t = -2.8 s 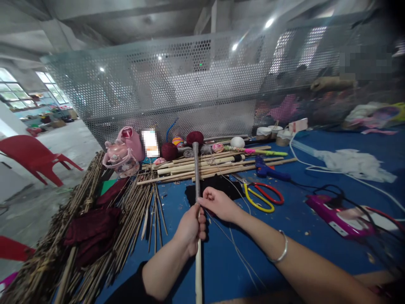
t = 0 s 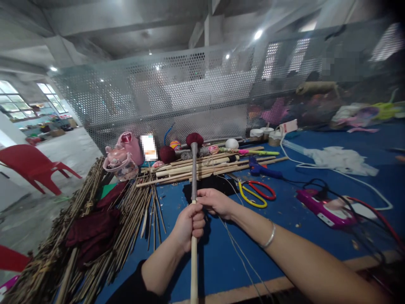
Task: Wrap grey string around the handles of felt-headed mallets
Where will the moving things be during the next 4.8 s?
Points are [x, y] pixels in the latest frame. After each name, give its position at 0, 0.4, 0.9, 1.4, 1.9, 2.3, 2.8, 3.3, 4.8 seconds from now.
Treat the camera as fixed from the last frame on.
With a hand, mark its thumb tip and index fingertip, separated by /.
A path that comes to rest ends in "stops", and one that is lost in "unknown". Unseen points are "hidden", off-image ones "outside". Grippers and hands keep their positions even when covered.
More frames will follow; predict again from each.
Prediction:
wooden mallet with maroon felt head: [194, 201] [196, 202] [200, 204] stops
left hand: [205, 204]/[198, 211] [204, 199]/[205, 210] [209, 208]/[205, 216] [209, 207]/[205, 212] [212, 210]/[206, 212] [213, 214]/[205, 213] [213, 214]/[206, 215] [214, 214]/[212, 213] [215, 217]/[212, 216]

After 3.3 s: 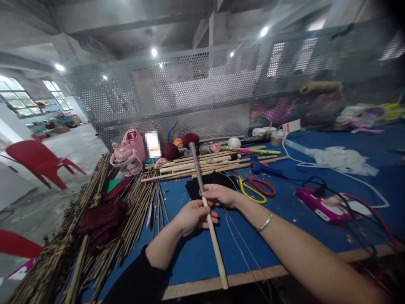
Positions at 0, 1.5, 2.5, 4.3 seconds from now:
thin grey string: [230, 225] [230, 225] [230, 227] [229, 216]
left hand: [215, 207]/[213, 207] [215, 210]/[213, 210] [215, 209]/[210, 209] [200, 157]/[198, 159]

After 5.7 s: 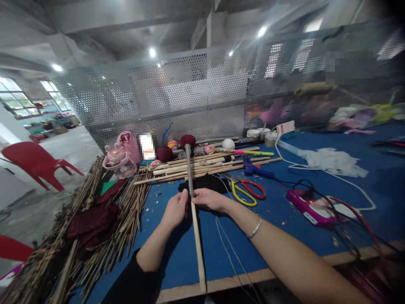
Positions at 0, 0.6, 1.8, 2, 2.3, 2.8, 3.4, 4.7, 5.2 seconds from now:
left hand: [187, 191]/[188, 203] [202, 206]/[199, 213] [193, 194]/[197, 203] [202, 198]/[198, 205] [204, 200]/[206, 206] [205, 205]/[202, 207] [206, 203]/[203, 207] [208, 210]/[208, 209] [210, 212]/[204, 213]
right hand: [190, 201]/[191, 201] [195, 201]/[193, 199] [193, 197]/[195, 198] [194, 196]/[195, 196] [196, 195]/[194, 197] [193, 197]/[196, 199] [194, 195]/[199, 194] [196, 198]/[195, 201] [195, 197]/[200, 198]

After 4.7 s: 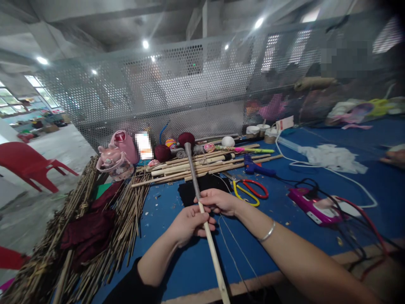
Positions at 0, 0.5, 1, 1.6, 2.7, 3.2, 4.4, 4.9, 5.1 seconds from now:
left hand: [211, 215]/[211, 213] [214, 217]/[207, 217] [215, 218]/[209, 217] [212, 215]/[204, 219] [211, 217]/[210, 216] [212, 212]/[208, 214] [203, 205]/[202, 209] [205, 207]/[206, 212] [210, 212]/[206, 217]

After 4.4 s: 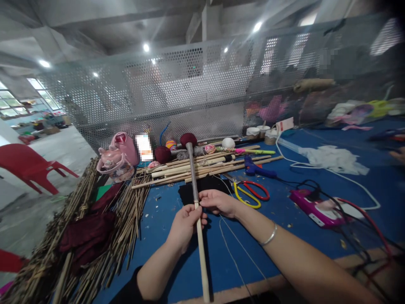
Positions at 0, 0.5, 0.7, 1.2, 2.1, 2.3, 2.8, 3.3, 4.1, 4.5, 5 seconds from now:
left hand: [203, 206]/[203, 211] [206, 209]/[206, 214] [210, 214]/[206, 219] [201, 211]/[201, 212] [198, 206]/[201, 211] [194, 205]/[199, 212] [195, 208]/[198, 210] [195, 208]/[199, 210] [196, 206]/[197, 214] [197, 206]/[202, 211] [198, 207]/[205, 210]

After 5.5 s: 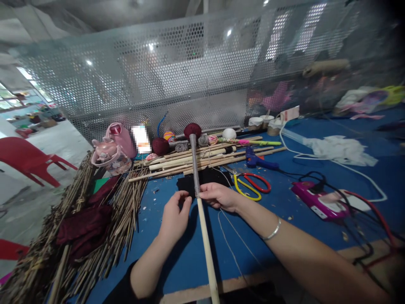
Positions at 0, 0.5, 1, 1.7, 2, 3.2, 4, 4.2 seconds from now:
left hand: [193, 199]/[192, 197] [211, 204]/[203, 212] [212, 210]/[208, 212] [210, 215]/[210, 213] [209, 214]/[208, 216] [212, 214]/[205, 217] [207, 208]/[205, 217] [212, 213]/[206, 215]

